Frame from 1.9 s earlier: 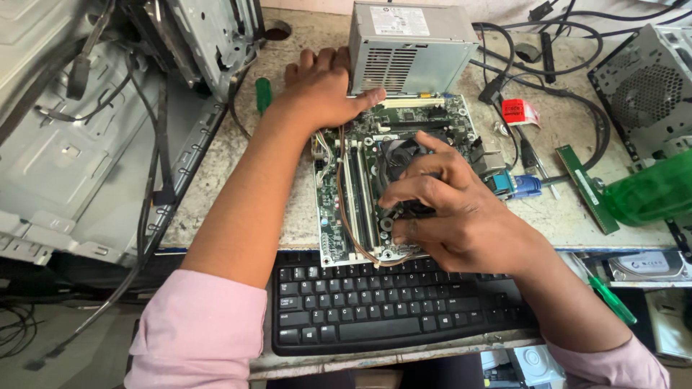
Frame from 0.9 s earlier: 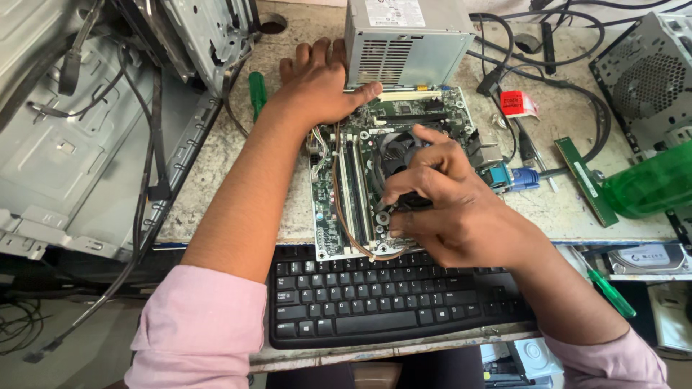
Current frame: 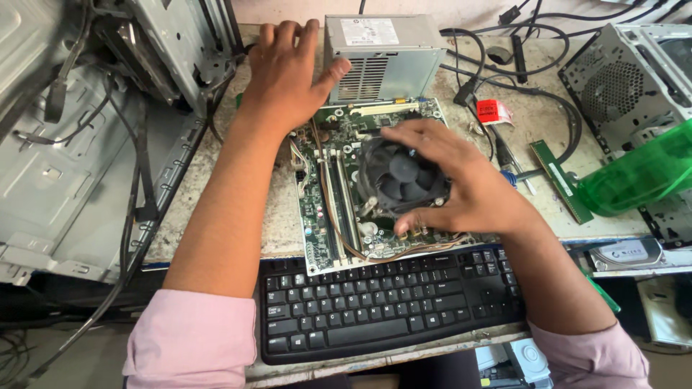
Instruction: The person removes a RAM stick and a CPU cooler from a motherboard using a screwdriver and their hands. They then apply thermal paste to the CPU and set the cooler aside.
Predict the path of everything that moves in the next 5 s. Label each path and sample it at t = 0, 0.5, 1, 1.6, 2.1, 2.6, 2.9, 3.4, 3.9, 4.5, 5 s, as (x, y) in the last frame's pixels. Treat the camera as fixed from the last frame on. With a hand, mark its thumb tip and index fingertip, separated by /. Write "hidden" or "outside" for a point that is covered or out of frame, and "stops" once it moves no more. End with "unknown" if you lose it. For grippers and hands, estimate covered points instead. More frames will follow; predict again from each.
CPU cooler with black fan and aluminium heatsink: (402, 173) (530, 90) (526, 90) (517, 91) (518, 93) (519, 91) (520, 91) (530, 84) (528, 85) stops
left hand: (345, 66)/(311, 22) (340, 67)/(327, 19) (454, 285)/(425, 190) (459, 276)/(428, 154) (459, 293)/(421, 172) (456, 265)/(412, 142) (439, 227)/(401, 131) (440, 183)/(439, 159) (428, 173)/(441, 159) (412, 173)/(445, 151) (411, 177)/(444, 153)
right hand: (401, 235)/(386, 135) (547, 115)/(558, 57) (530, 111)/(570, 60) (516, 112)/(561, 64) (514, 112)/(564, 60) (515, 113)/(564, 62) (521, 111)/(567, 61) (534, 102)/(580, 57) (529, 103)/(576, 59) stops

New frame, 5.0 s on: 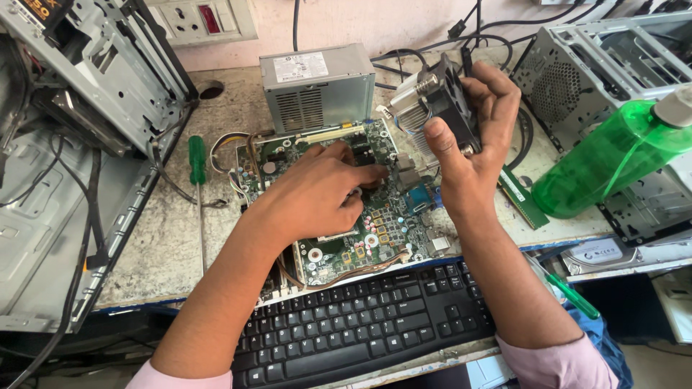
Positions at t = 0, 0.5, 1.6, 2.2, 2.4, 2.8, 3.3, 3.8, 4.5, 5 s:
CPU cooler with black fan and aluminium heatsink: (432, 107) (434, 107) (438, 111) (431, 112) (430, 113) (428, 113) (427, 115) stops
left hand: (352, 203)/(384, 176) (353, 199)/(385, 169) (342, 179)/(347, 159) (334, 220)/(335, 161) (311, 211)/(331, 161) (307, 210)/(326, 167) (310, 211)/(327, 168) (332, 224)/(338, 172) (328, 214)/(341, 180) (322, 216)/(335, 180)
right hand: (428, 126)/(479, 77) (427, 127)/(476, 77) (422, 127)/(476, 84) (419, 130)/(473, 85) (417, 133)/(471, 86) (415, 133)/(470, 87) (413, 135)/(467, 87) (409, 138)/(464, 89) stops

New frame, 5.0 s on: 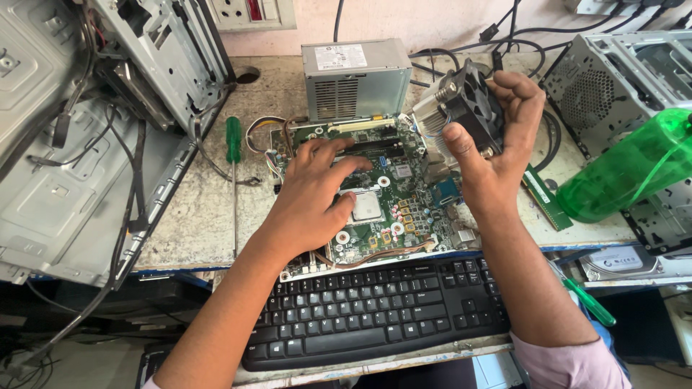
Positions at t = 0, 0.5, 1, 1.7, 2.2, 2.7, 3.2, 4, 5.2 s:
CPU cooler with black fan and aluminium heatsink: (460, 109) (460, 110) (499, 99) (540, 102) (511, 322) (534, 119) (521, 86) (528, 95) (528, 95)
left hand: (350, 200)/(365, 166) (357, 186)/(362, 155) (256, 133)/(268, 124) (269, 144)/(266, 137) (275, 150)/(280, 140) (289, 168)/(291, 155) (287, 174)/(296, 157) (321, 211)/(336, 176) (336, 206)/(348, 164)
right hand: (444, 130)/(498, 87) (447, 129)/(498, 86) (574, 85)/(516, 68) (610, 118)/(595, 71) (491, 381)/(518, 297) (497, 140)/(560, 103) (491, 95)/(544, 65) (503, 190)/(492, 173) (599, 209)/(603, 203)

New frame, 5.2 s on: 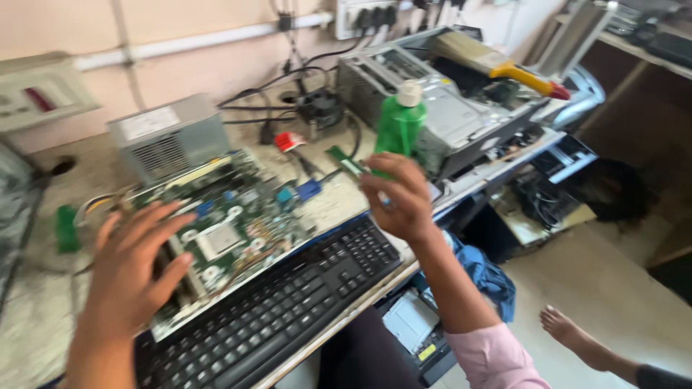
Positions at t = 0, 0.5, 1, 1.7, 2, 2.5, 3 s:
stainless steel water bottle: (573, 41) (573, 41) (589, 40) (377, 373) outside outside outside
right hand: (377, 179)/(373, 174) (590, 42)/(634, 30) (576, 42)/(618, 26) outside/(363, 347) outside/(316, 372) outside/(321, 388) outside

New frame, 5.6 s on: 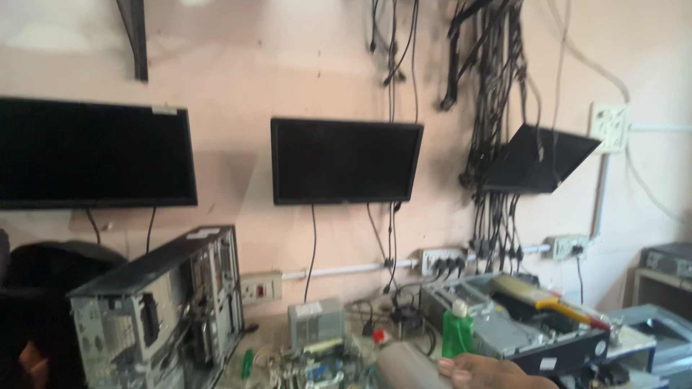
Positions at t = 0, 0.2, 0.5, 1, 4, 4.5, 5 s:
stainless steel water bottle: (411, 370) outside outside outside hidden hidden hidden
right hand: (464, 354)/(450, 346) outside outside outside (507, 320)/(514, 314) (280, 290)/(284, 280) unknown

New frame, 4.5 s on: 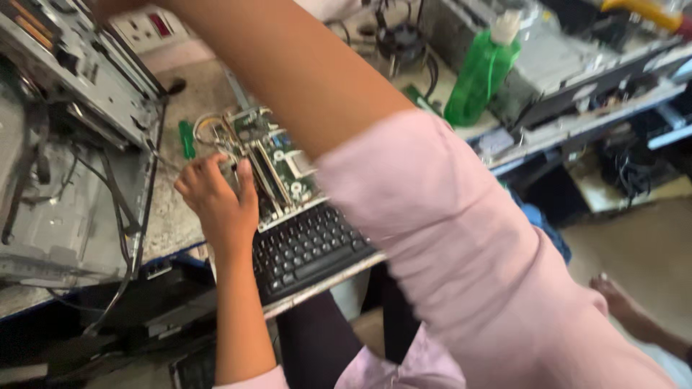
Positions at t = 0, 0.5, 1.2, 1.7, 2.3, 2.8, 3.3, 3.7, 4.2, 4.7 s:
left hand: (247, 164)/(223, 160) (244, 166)/(217, 160) (249, 169)/(229, 164) (231, 174)/(221, 153) (215, 179)/(202, 155) (262, 194)/(264, 163) (260, 197)/(263, 164) stops

